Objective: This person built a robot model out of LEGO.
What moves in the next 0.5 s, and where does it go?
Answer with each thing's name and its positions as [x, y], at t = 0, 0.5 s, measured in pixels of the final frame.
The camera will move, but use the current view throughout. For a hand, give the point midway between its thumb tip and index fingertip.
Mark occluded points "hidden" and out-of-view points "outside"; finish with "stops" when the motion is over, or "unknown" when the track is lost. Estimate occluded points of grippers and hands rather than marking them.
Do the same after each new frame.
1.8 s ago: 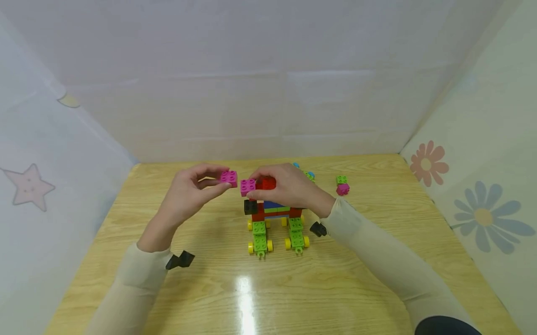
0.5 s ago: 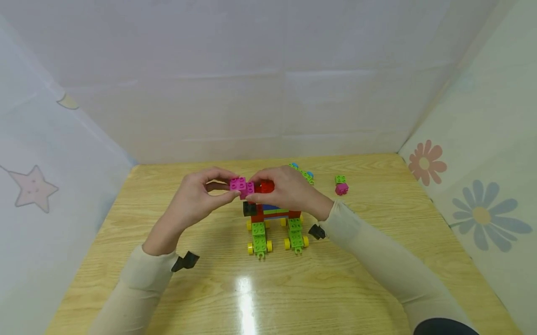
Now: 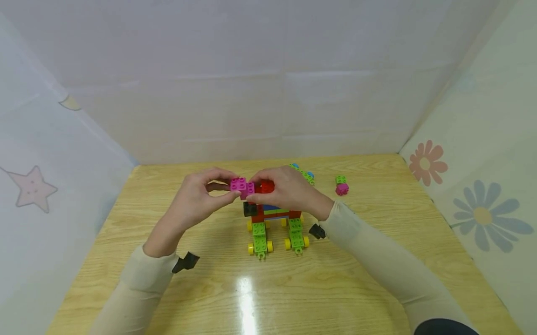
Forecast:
right hand: [241, 194] [246, 179]

